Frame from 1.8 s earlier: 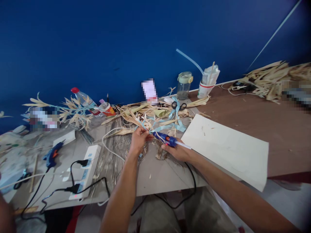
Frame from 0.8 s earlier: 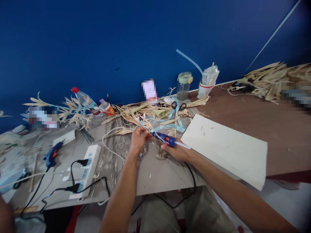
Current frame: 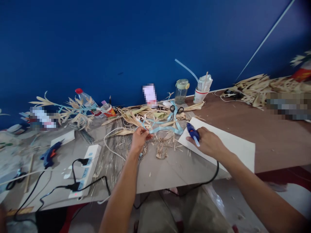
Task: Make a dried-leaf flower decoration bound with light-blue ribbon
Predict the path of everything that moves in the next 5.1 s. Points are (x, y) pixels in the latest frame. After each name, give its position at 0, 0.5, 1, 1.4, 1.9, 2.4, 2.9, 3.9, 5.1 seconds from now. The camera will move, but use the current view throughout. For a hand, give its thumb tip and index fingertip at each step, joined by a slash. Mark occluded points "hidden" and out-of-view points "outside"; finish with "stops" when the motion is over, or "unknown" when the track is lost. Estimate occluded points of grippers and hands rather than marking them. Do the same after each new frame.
blue hot glue gun: (192, 133) (201, 139) stops
dried-leaf flower sprig with light-blue ribbon: (146, 127) (147, 127) (150, 129) (157, 131) (157, 134) (148, 129) stops
left hand: (150, 131)/(147, 131) (151, 131)/(148, 131) (153, 133)/(150, 132) (158, 140)/(155, 139) (156, 143)/(156, 143) (149, 134)/(147, 134) (150, 130)/(146, 130) (153, 133)/(152, 131) (151, 132)/(148, 130)
right hand: (188, 137)/(195, 138) (195, 127)/(190, 123) (157, 133)/(155, 134) (164, 133)/(165, 133) (161, 135)/(165, 138) (153, 139)/(156, 142) (150, 137)/(149, 139) (155, 143)/(151, 145) (152, 136)/(153, 137)

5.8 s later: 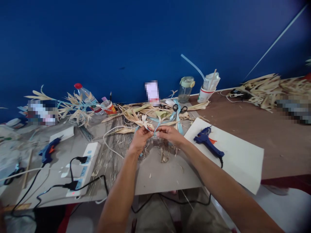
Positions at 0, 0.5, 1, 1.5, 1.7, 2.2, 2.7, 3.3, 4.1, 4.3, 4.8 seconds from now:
dried-leaf flower sprig with light-blue ribbon: (150, 127) (151, 126) (154, 127) (159, 128) (159, 124) (155, 125) (155, 125) (158, 125) (159, 125) (158, 125) (157, 128)
left hand: (156, 133)/(151, 130) (158, 135)/(155, 130) (159, 134)/(153, 129) (160, 134)/(156, 130) (161, 133)/(157, 131) (158, 130)/(156, 131) (159, 130)/(157, 131) (156, 127)/(154, 128) (155, 126)/(154, 128) (157, 128)/(155, 128) (159, 134)/(159, 131)
right hand: (156, 134)/(155, 133) (158, 133)/(156, 134) (158, 134)/(155, 134) (158, 134)/(159, 133) (160, 130)/(161, 131) (159, 132)/(158, 133) (159, 132)/(159, 133) (161, 130)/(161, 131) (160, 132)/(159, 132) (160, 133)/(160, 133) (159, 136)/(159, 137)

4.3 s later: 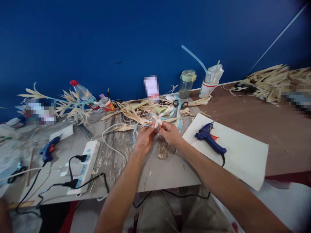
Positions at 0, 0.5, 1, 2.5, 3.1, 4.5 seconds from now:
left hand: (156, 126)/(154, 125) (158, 131)/(158, 128) stops

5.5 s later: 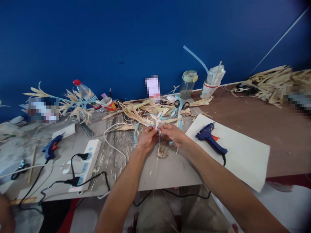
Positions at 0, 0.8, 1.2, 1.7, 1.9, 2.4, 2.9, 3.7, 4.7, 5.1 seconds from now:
dried-leaf flower sprig with light-blue ribbon: (157, 124) (156, 125) (152, 125) (148, 125) (149, 125) (156, 127) (154, 122) (153, 123) (150, 123) (148, 121)
left hand: (160, 128)/(157, 129) (160, 129)/(156, 131) (157, 127)/(154, 128) (154, 126)/(152, 129) (155, 127)/(153, 129) (159, 129)/(156, 130) (153, 124)/(151, 126) (155, 124)/(153, 125) (155, 127)/(154, 127) (152, 126)/(151, 126)
right hand: (159, 133)/(162, 133) (160, 134)/(162, 135) (157, 133)/(159, 133) (156, 135)/(159, 134) (157, 135)/(161, 134) (158, 138)/(162, 136) (162, 127)/(162, 123) (156, 130)/(158, 132) (156, 137)/(159, 138) (154, 133)/(159, 135)

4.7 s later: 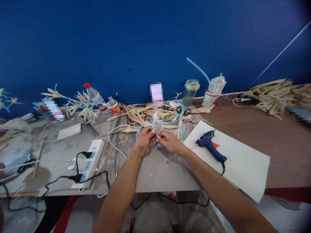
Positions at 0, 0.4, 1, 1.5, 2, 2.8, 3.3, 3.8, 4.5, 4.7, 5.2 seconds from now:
right hand: (157, 140)/(160, 141) (156, 136)/(161, 138) (159, 131)/(164, 134) (158, 132)/(162, 134) (158, 133)/(162, 135) (157, 132)/(162, 135) (157, 132)/(162, 135) (158, 132)/(162, 135) (158, 131)/(163, 135) (158, 131)/(163, 135) (159, 135)/(162, 137)

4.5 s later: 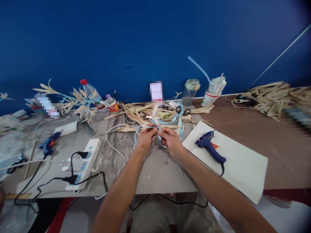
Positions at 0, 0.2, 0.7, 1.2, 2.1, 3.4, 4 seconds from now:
dried-leaf flower sprig with light-blue ribbon: (155, 124) (155, 124) (154, 124) (151, 126) (152, 129) (147, 126) (147, 126)
left hand: (158, 129)/(156, 127) (158, 129)/(155, 127) (158, 129)/(157, 129) (156, 128)/(156, 130) (159, 134)/(159, 135) (157, 129)/(155, 131) (157, 130)/(154, 132)
right hand: (158, 131)/(163, 135) (158, 132)/(162, 135) (159, 135)/(161, 137) (158, 133)/(161, 135) (158, 138)/(159, 138) (159, 133)/(159, 137) (160, 136)/(158, 135)

